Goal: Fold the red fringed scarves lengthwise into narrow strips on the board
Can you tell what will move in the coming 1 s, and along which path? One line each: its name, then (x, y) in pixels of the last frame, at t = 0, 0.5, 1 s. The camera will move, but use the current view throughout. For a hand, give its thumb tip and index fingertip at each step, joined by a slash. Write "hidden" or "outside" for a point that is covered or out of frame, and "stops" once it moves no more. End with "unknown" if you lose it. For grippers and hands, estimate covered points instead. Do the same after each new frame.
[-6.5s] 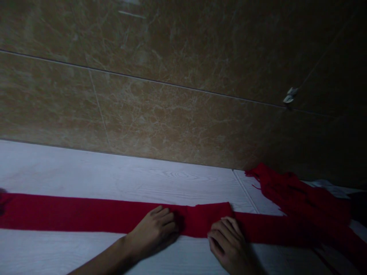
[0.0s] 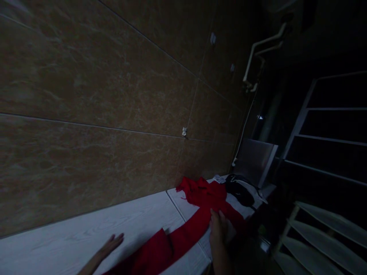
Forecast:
long red fringed scarf: (161, 249) (132, 233) (143, 214)

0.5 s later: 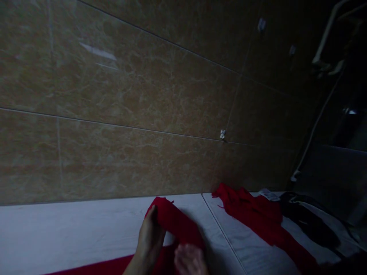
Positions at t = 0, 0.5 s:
long red fringed scarf: (175, 225) (186, 210)
left hand: (161, 207)/(163, 199) (166, 168)/(175, 160)

